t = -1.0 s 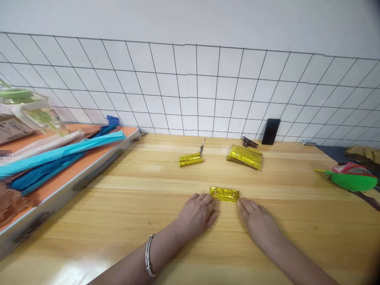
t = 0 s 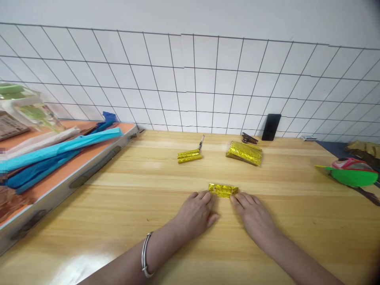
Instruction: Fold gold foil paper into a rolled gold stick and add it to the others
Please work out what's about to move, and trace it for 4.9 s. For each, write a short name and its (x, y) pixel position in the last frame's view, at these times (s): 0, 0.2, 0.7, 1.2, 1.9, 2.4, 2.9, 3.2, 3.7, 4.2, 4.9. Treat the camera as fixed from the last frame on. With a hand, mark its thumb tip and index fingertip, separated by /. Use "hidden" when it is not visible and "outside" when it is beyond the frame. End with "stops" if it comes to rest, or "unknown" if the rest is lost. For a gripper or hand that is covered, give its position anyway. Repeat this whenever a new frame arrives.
gold foil paper strip: (223, 189) (223, 190) (224, 193) (219, 194) (219, 195) (218, 189) (218, 191) (215, 191) (213, 195) (214, 193) (213, 190)
left hand: (218, 216)/(218, 199) (218, 216)/(218, 199) (216, 203)/(217, 190) (216, 204)/(218, 185) (214, 215)/(218, 184) (216, 195)/(223, 182) (215, 191)/(223, 187) (210, 190)/(218, 186) (199, 202)/(208, 193) (206, 206)/(210, 196) (200, 193)/(204, 192)
right hand: (243, 207)/(232, 197) (243, 208)/(232, 198) (231, 225)/(222, 213) (216, 235)/(209, 227) (231, 184)/(224, 178) (231, 183)/(226, 182) (230, 188)/(222, 184) (230, 189)/(220, 182) (229, 194)/(218, 187) (232, 195)/(218, 187) (229, 193)/(221, 186)

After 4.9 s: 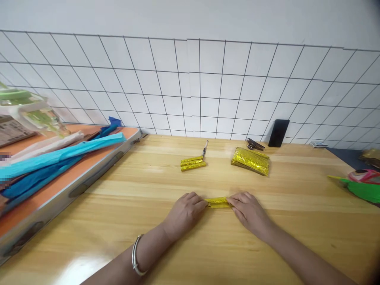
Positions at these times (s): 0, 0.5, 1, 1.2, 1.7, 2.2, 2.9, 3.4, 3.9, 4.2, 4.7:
right hand: (235, 206)/(226, 199) (236, 206)/(230, 205) (233, 203)/(232, 206) (233, 201)/(233, 206) (235, 203)/(233, 206) (234, 205)/(231, 206) (233, 202)/(232, 204) (232, 205)/(226, 195) (234, 207)/(228, 198) stops

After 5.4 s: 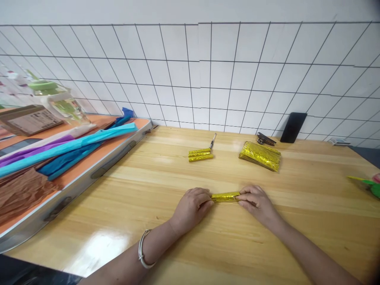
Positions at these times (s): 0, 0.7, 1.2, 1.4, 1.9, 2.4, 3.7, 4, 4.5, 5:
left hand: (212, 203)/(214, 203) (209, 199)/(208, 205) (212, 200)/(217, 198) (212, 201)/(217, 201) (210, 202)/(220, 199) (218, 218)/(220, 202) (223, 226)/(223, 203) (222, 227)/(223, 202) (223, 227)/(224, 202) (223, 230)/(224, 203)
right hand: (241, 201)/(237, 199) (240, 197)/(242, 202) (240, 198)/(243, 202) (240, 199)/(243, 198) (239, 199)/(237, 198) (240, 202)/(235, 202) (242, 198)/(233, 195) (242, 198)/(235, 198) (244, 199)/(240, 200) (243, 200)/(231, 193)

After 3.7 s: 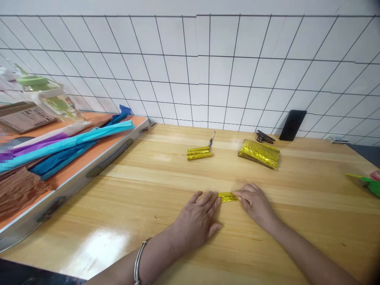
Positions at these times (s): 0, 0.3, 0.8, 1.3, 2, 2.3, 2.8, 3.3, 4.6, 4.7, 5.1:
gold foil paper strip: (227, 197) (228, 197) (228, 197) (227, 197) (220, 199) (220, 199) (222, 198) hidden (223, 200) stops
left hand: (222, 225)/(222, 201) (221, 226)/(222, 200) (222, 226)/(223, 201) (222, 229)/(223, 201) (210, 224)/(218, 205) (214, 212)/(217, 206) (222, 198)/(214, 199) (223, 205)/(223, 204) (204, 223)/(216, 208) (204, 219)/(216, 208) (203, 214)/(214, 207)
right hand: (242, 196)/(232, 194) (241, 196)/(234, 196) (243, 197)/(239, 198) (242, 198)/(230, 191) (233, 222)/(225, 198) (230, 221)/(225, 198) (230, 222)/(225, 198) (230, 222)/(226, 198) (247, 219)/(236, 201) (248, 218)/(236, 201) (249, 215)/(237, 201)

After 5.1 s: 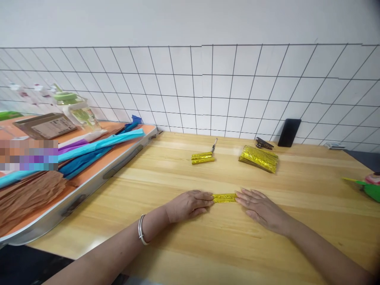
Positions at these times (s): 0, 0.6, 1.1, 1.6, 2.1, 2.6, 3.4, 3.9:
left hand: (206, 211)/(217, 205) (221, 201)/(213, 202) (219, 199)/(216, 194) (212, 199)/(216, 195) (213, 198)/(218, 198) (222, 217)/(223, 206) (226, 225)/(223, 203) (231, 231)/(227, 197)
right hand: (248, 213)/(237, 200) (232, 200)/(235, 203) (235, 198)/(237, 192) (243, 199)/(237, 189) (244, 199)/(235, 195) (241, 207)/(230, 200) (230, 213)/(227, 196) (227, 220)/(223, 198)

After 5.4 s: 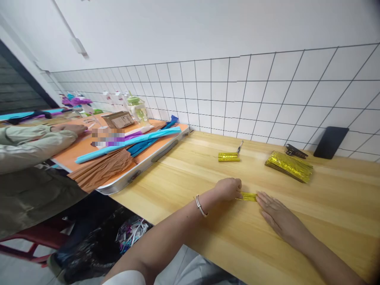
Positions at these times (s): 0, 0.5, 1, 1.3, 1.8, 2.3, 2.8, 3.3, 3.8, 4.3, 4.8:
gold foil paper strip: (249, 196) (252, 196) (259, 183) (268, 189) (270, 196) (269, 198) (273, 201) (274, 201) (273, 198) (272, 197) (258, 195)
left hand: (241, 198)/(239, 191) (245, 198)/(245, 195) (252, 186)/(248, 185) (259, 193)/(254, 191) (258, 199)/(256, 196) (263, 200)/(263, 202) (266, 202)/(261, 208) (265, 199)/(260, 207) (262, 196)/(257, 201) (264, 194)/(260, 201) (262, 190)/(257, 199)
right hand: (263, 214)/(256, 199) (265, 212)/(258, 198) (274, 199)/(269, 190) (276, 196)/(272, 190) (277, 195)/(273, 199) (274, 200)/(272, 204) (279, 198)/(277, 206) (282, 197)/(281, 205) (285, 194)/(282, 202) (283, 194)/(281, 203) (267, 187)/(267, 196)

